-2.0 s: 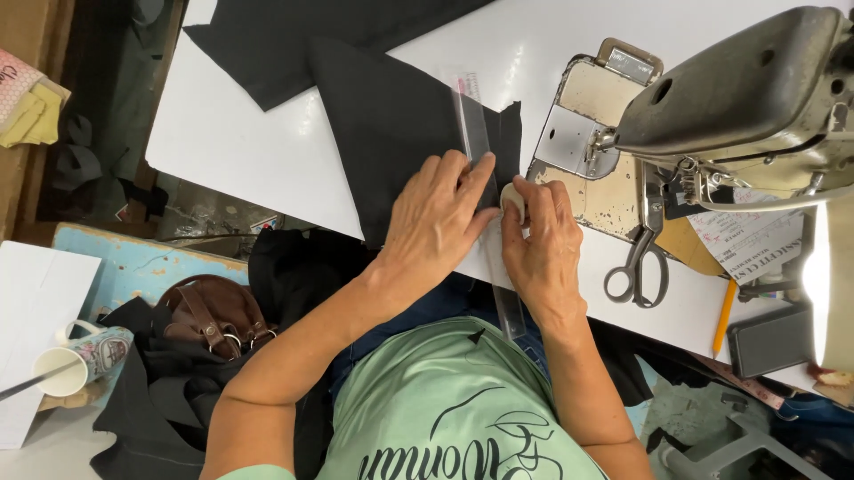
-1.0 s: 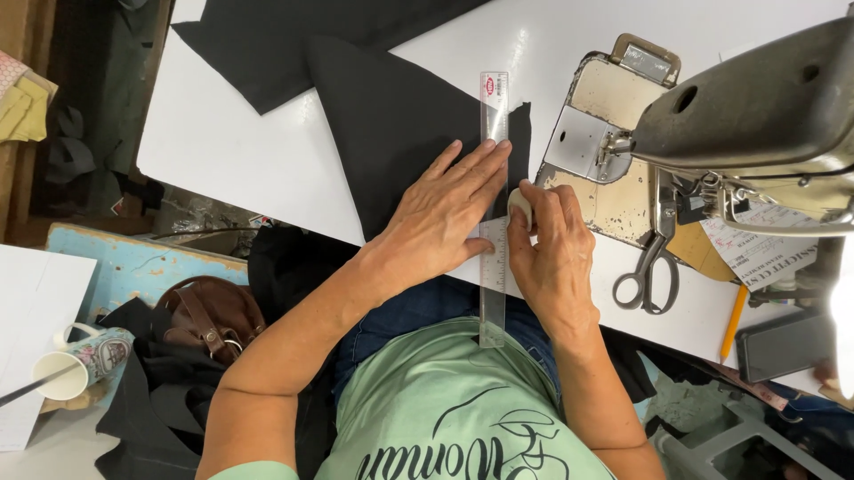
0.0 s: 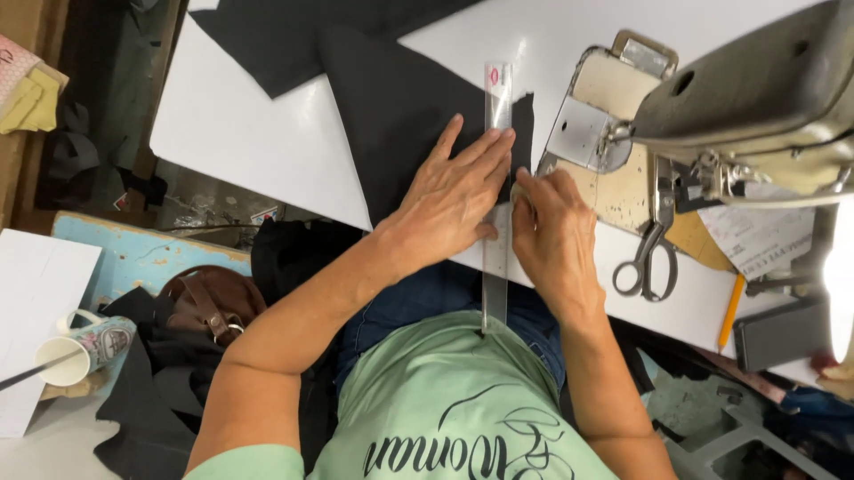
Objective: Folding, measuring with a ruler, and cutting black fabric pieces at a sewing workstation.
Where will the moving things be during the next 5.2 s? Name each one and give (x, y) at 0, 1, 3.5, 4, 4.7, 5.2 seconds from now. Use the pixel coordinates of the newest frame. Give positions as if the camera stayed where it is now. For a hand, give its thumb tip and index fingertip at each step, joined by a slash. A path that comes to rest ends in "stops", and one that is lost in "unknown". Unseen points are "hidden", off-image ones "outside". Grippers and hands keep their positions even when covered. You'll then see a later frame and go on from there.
clear plastic ruler: (496, 200) (534, 272) hidden hidden hidden hidden
smaller tapered black fabric piece: (412, 125) (412, 125) (412, 125) (412, 125) (411, 131) (465, 166)
left hand: (496, 232)/(509, 157) (523, 220)/(539, 152) (583, 114)/(580, 118) (559, 52)/(582, 70) (489, 120)/(504, 103) (549, 184)/(552, 178)
right hand: (524, 196)/(518, 174) (553, 365)/(548, 364) unknown

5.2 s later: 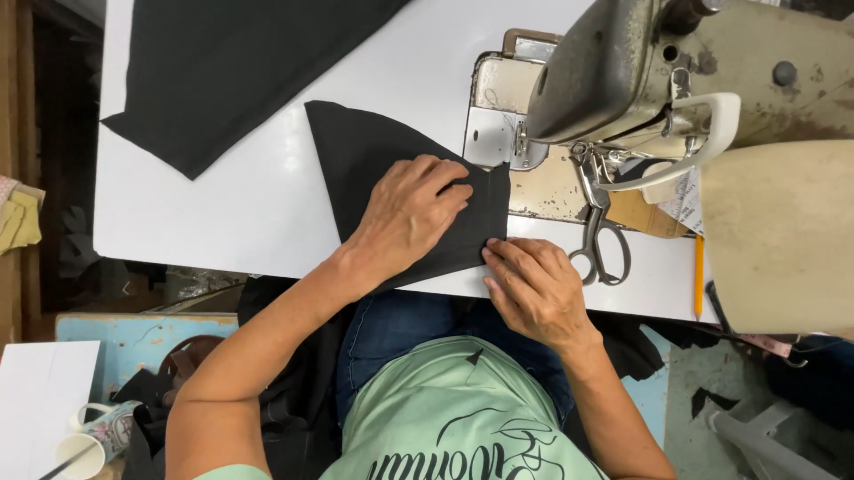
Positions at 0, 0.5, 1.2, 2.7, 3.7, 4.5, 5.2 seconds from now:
left hand: (463, 199)/(467, 191) (475, 184)/(474, 168) (484, 184)/(478, 170) (491, 174)/(472, 177) (485, 175)/(474, 177) (491, 171)/(475, 176) (491, 170)/(487, 173)

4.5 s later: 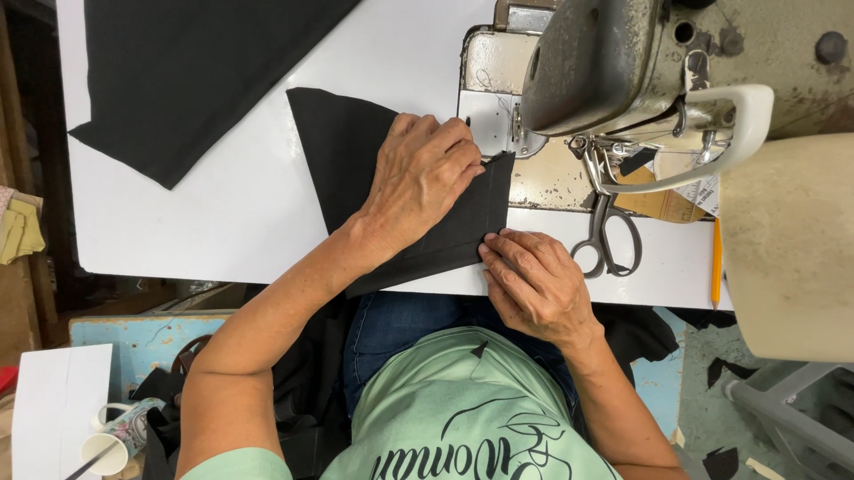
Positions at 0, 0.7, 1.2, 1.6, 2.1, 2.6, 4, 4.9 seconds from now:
smaller tapered black fabric piece: (392, 189) (392, 189) (386, 186) (386, 189) (391, 190) (408, 162) (412, 143) (415, 141)
left hand: (484, 161)/(468, 167) (483, 160)/(480, 164) (476, 201)/(482, 191) (480, 215)/(481, 193) (490, 239)/(492, 191) (503, 216)/(510, 165) (511, 196)/(513, 146) (515, 193)/(520, 144)
right hand: (486, 267)/(481, 251) (492, 262)/(483, 251) (548, 241)/(513, 233) (536, 260)/(506, 262) (530, 240)/(501, 235) (533, 173)/(518, 154) (703, 247)/(695, 240) (698, 263)/(696, 265)

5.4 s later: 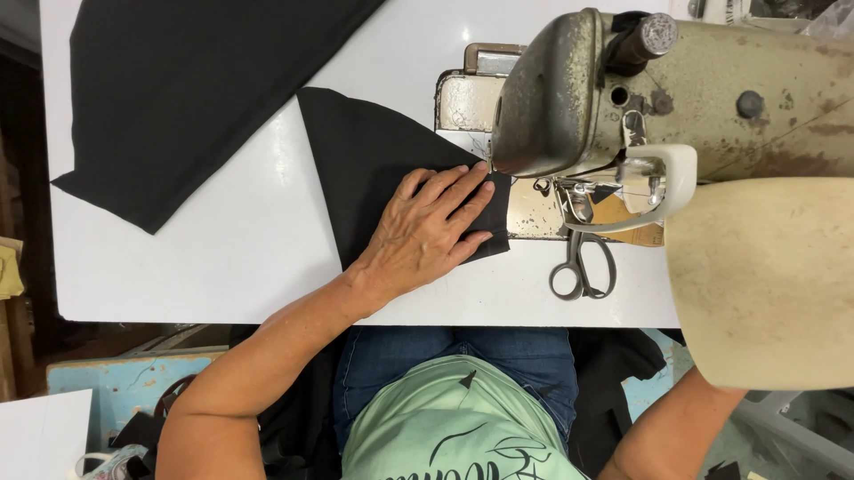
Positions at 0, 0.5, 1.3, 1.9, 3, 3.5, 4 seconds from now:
left hand: (490, 231)/(493, 188) (490, 228)/(493, 184) (488, 234)/(491, 190) (478, 235)/(485, 238) (473, 251)/(478, 252) stops
right hand: (671, 270)/(672, 267) (666, 272)/(669, 264) (659, 272)/(664, 251) (521, 278)/(511, 262) (492, 279)/(493, 255) stops

